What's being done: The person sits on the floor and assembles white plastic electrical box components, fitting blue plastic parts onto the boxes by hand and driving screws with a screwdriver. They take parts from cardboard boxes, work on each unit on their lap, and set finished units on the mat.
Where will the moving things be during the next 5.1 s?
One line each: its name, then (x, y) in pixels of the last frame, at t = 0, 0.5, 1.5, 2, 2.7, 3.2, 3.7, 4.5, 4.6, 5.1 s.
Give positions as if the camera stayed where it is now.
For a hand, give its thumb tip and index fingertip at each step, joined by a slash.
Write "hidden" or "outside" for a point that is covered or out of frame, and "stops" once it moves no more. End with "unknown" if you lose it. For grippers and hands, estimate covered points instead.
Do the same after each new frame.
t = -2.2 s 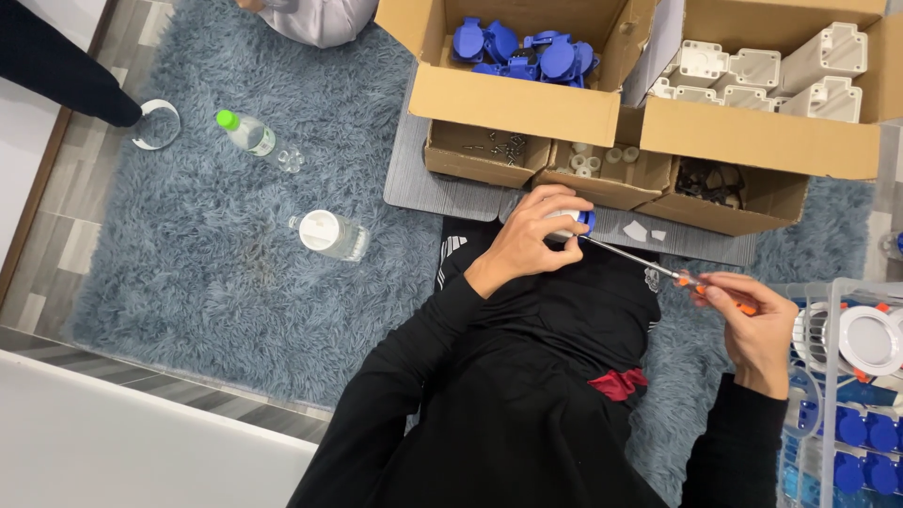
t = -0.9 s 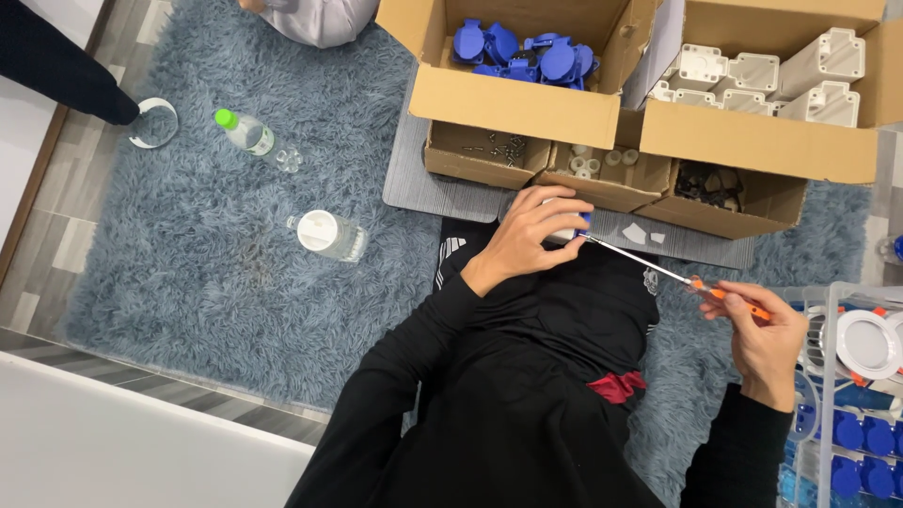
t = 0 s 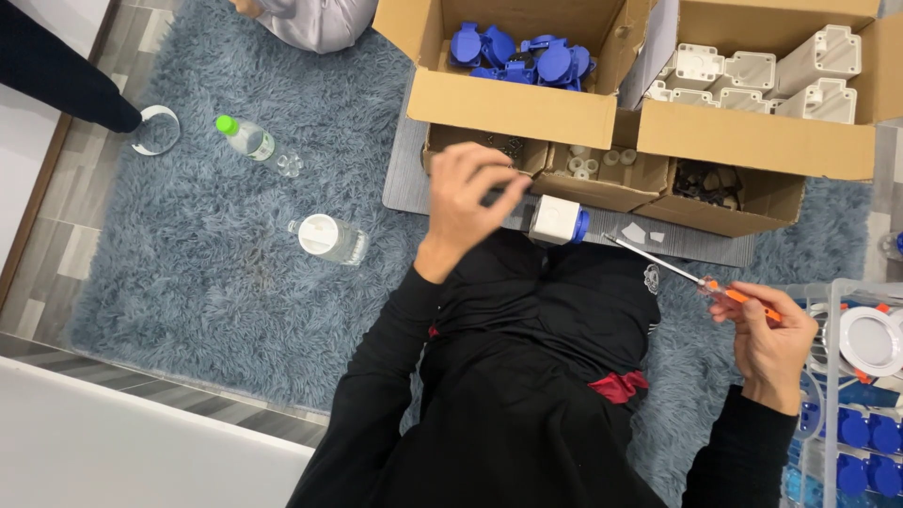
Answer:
orange-handled screwdriver: (701, 282) (695, 279) (680, 272) (673, 267) (669, 271) stops
left hand: (523, 178)/(515, 180) (576, 245)/(581, 202) (568, 241)/(574, 225) (567, 238)/(574, 223) (562, 244)/(576, 234) (564, 243)/(575, 235) stops
right hand: (745, 297)/(740, 285) (725, 312)/(741, 287) (734, 285)/(736, 279) (729, 278)/(731, 274) (700, 295)/(714, 279) (702, 285)/(702, 272) (705, 279)/(700, 272) (693, 296)/(710, 273) (695, 294)/(705, 270) (692, 299)/(704, 282)

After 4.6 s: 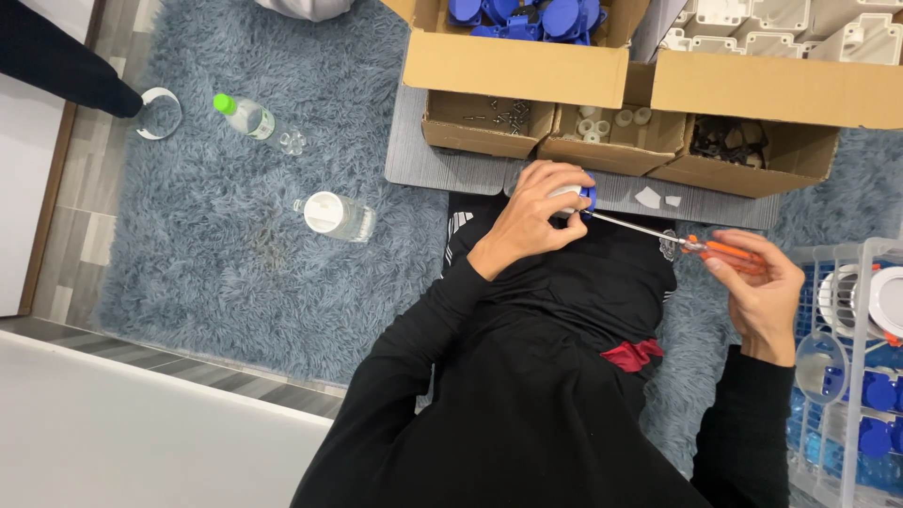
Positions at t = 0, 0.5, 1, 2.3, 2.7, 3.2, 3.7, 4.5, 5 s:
orange-handled screwdriver: (686, 243) (683, 244) (700, 247) (606, 253) (590, 272) (593, 277) (589, 273) (621, 289) (621, 289)
blue socket with flip lid: (590, 198) (589, 196) (584, 200) (588, 195) (587, 194) (591, 202) (579, 193) (591, 248) (593, 261)
left hand: (576, 215)/(581, 209) (577, 214)/(580, 209) (586, 211)/(592, 192) (519, 141)/(507, 147) (577, 223)/(609, 184) (578, 233)/(609, 194) (581, 227)/(596, 188) (594, 276)/(614, 250) (600, 289)/(615, 263)
right hand: (716, 265)/(727, 240) (713, 270)/(726, 252) (726, 276)/(742, 260) (597, 264)/(598, 258) (569, 276)/(571, 268) (566, 276)/(570, 269) (565, 275)/(569, 269) (626, 253)/(632, 238) (624, 244)/(619, 245)

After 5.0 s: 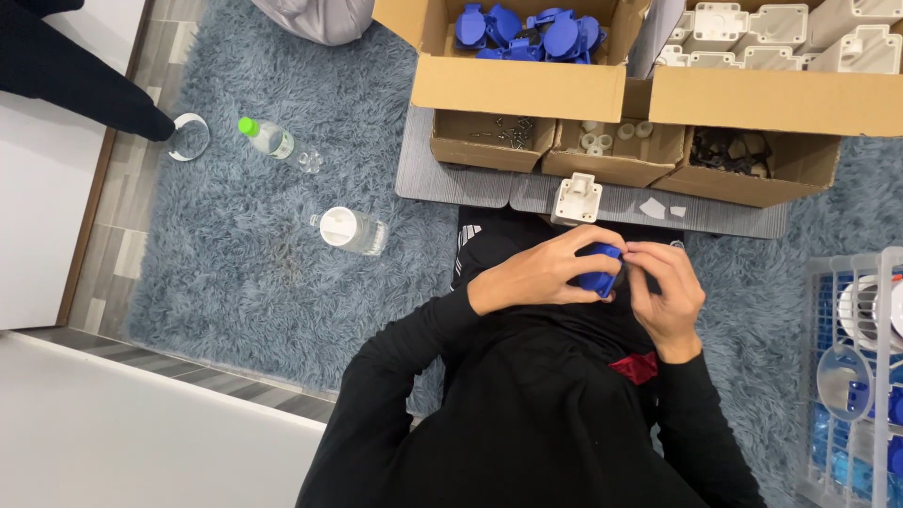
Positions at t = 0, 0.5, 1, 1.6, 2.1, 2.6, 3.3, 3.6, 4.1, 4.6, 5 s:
orange-handled screwdriver: (608, 296) (608, 296) (608, 296) (587, 267) (630, 269) (597, 331) (570, 248) (567, 246) (588, 266) (597, 272) (592, 275)
blue socket with flip lid: (598, 268) (564, 238) (556, 249) (546, 242) (535, 230) (520, 223) (515, 221) (517, 220) (521, 231) stops
thin black gasket: (622, 271) (706, 221) hidden hidden hidden hidden hidden hidden hidden hidden hidden
left hand: (606, 296)/(620, 270) (583, 269)/(571, 241) (572, 281)/(559, 232) (546, 252)/(553, 222) (526, 230)/(540, 212) (501, 208)/(524, 201) (501, 196)/(521, 202) (506, 198)/(524, 202) (517, 208)/(533, 214) (517, 203)/(531, 212) (521, 192)/(542, 208)
right hand: (630, 251)/(625, 252) (747, 225)/(742, 214) (731, 225)/(730, 210) (585, 287)/(586, 268) (664, 293)/(660, 278) (648, 370)/(618, 337) (653, 294)/(666, 273) (648, 292)/(660, 274) (639, 310)/(646, 279) (632, 307)/(638, 279) (623, 303)/(631, 273)

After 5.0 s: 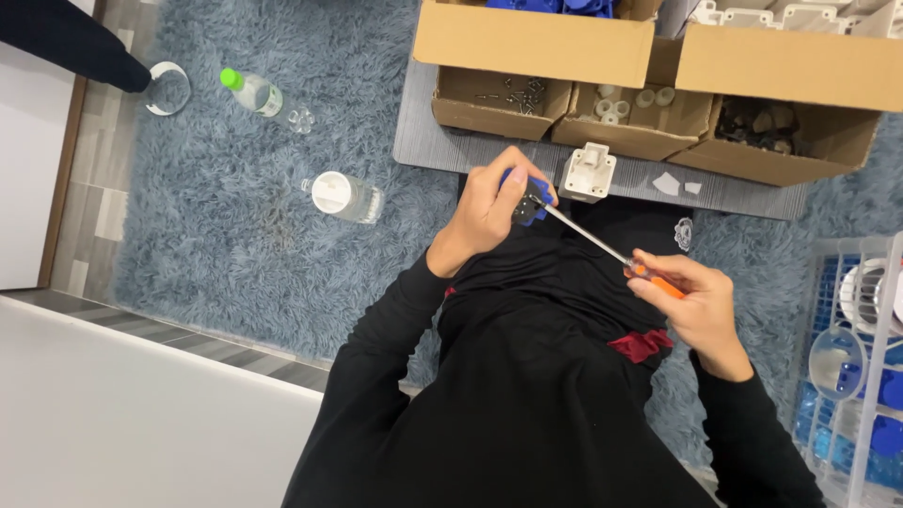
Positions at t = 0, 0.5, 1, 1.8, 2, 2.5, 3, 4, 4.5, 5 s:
orange-handled screwdriver: (621, 257) (619, 253) (619, 239) (603, 253) (625, 246) (619, 248) (605, 250) (597, 260) (606, 252) (607, 252)
blue socket with flip lid: (529, 199) (525, 196) (515, 180) (531, 183) (534, 186) (534, 184) (529, 182) (530, 188) (527, 184) (526, 180)
left hand: (527, 160)/(548, 178) (517, 168)/(533, 178) (499, 154)/(522, 160) (521, 153)/(547, 170) (525, 152)/(541, 173) (526, 151)/(542, 169) (526, 155)/(543, 173) (523, 156)/(541, 174) (521, 155)/(537, 172) (520, 148)/(535, 166)
right hand: (627, 280)/(637, 250) (635, 283)/(640, 249) (641, 261)/(656, 235) (629, 270)/(622, 252) (642, 262)/(653, 241) (624, 267)/(634, 247) (623, 271)/(621, 258) (619, 277)/(609, 265) (616, 270)/(621, 251) (617, 274)/(624, 257)

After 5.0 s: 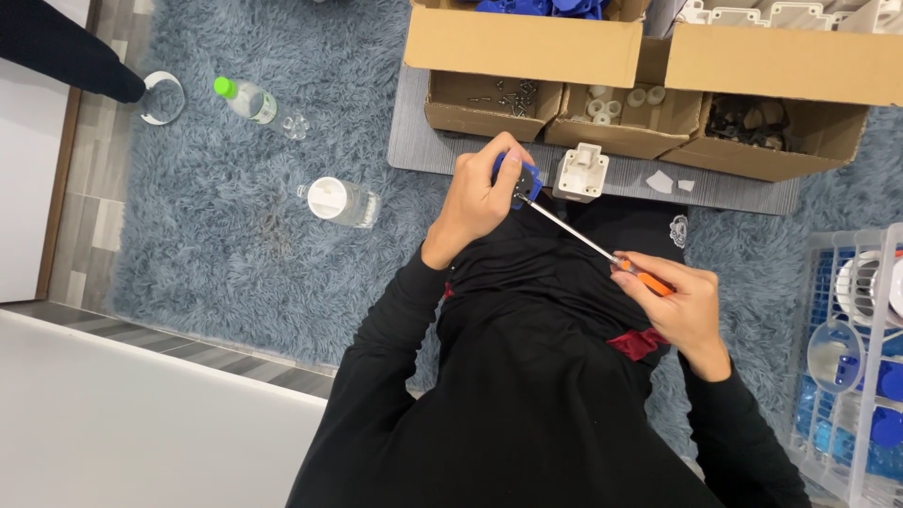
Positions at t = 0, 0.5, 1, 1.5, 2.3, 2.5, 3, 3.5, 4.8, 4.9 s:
orange-handled screwdriver: (604, 253) (604, 256) (599, 262) (594, 264) (608, 252) (590, 264) (588, 267) (561, 278) (597, 286) (597, 286)
blue socket with flip lid: (522, 181) (525, 189) (525, 190) (527, 192) (533, 191) (528, 189) (522, 195) (475, 198) (580, 262) (579, 262)
left hand: (516, 149)/(531, 167) (519, 156)/(534, 178) (515, 155)/(537, 176) (516, 157)/(535, 177) (515, 156)/(539, 179) (512, 156)/(537, 175) (511, 165)/(530, 179) (486, 201)/(491, 172) (559, 230)/(586, 257) (561, 231)/(583, 265)
right hand: (615, 273)/(621, 257) (618, 273)/(621, 256) (611, 281)/(616, 262) (610, 288)/(608, 269) (618, 274)/(624, 254) (598, 287)/(597, 273) (600, 291)/(599, 277) (579, 294)/(581, 279) (621, 256)/(597, 249) (631, 248)/(602, 251)

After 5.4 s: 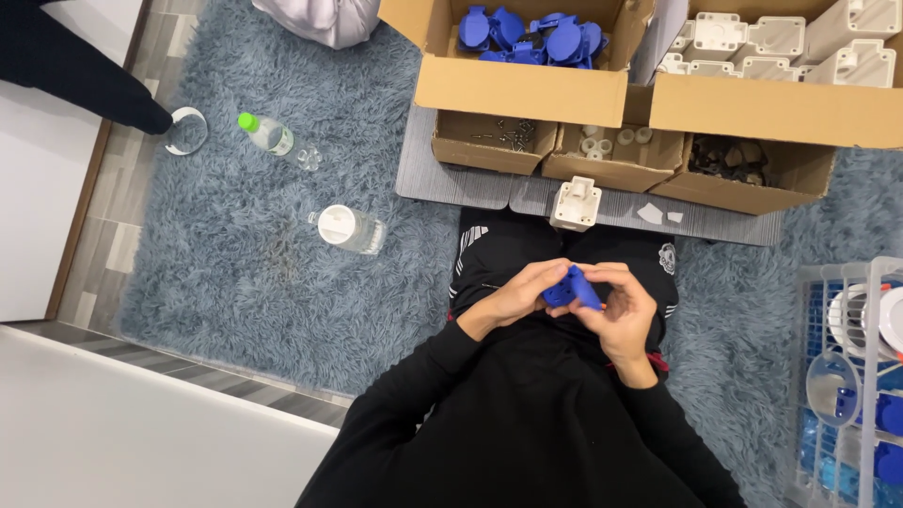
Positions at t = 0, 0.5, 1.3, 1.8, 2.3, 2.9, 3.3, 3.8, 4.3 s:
left hand: (564, 262)/(582, 284) (560, 263)/(575, 280) (559, 257)/(576, 275) (563, 274)/(584, 262) (565, 274)/(582, 258) (554, 264)/(579, 263) (565, 298)/(585, 261) (577, 309)/(582, 254) (574, 300)/(580, 263)
right hand: (577, 309)/(589, 276) (548, 311)/(588, 269) (553, 314)/(584, 276) (548, 300)/(590, 262) (554, 298)/(593, 264) (563, 321)/(589, 277) (555, 309)/(597, 266) (592, 286)/(592, 262) (604, 283)/(598, 259)

